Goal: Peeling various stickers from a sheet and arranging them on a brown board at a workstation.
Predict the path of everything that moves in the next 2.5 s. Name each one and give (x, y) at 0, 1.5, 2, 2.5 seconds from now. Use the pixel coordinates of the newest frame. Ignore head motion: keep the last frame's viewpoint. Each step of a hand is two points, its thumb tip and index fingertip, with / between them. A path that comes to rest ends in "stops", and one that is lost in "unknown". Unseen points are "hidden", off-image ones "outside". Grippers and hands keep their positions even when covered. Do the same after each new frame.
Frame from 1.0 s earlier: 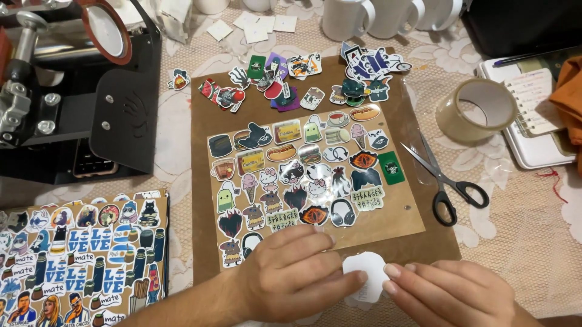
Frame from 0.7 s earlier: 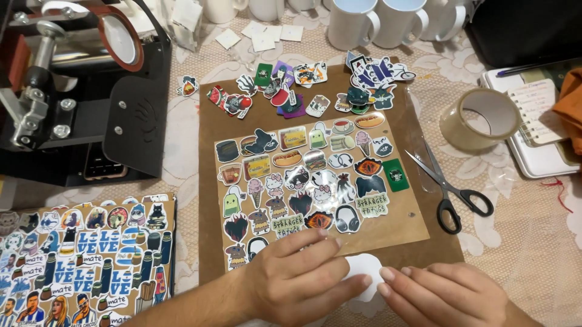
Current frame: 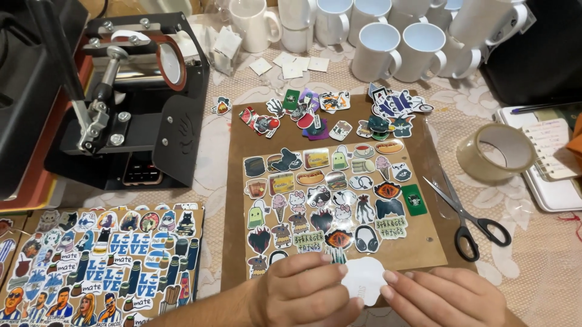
white-backed sticker: (364, 280) (401, 160) stops
roll of clear packing tape: (496, 153) (496, 153) (489, 140) (480, 124)
right hand: (401, 292)/(387, 288) (425, 164)/(422, 170) unknown

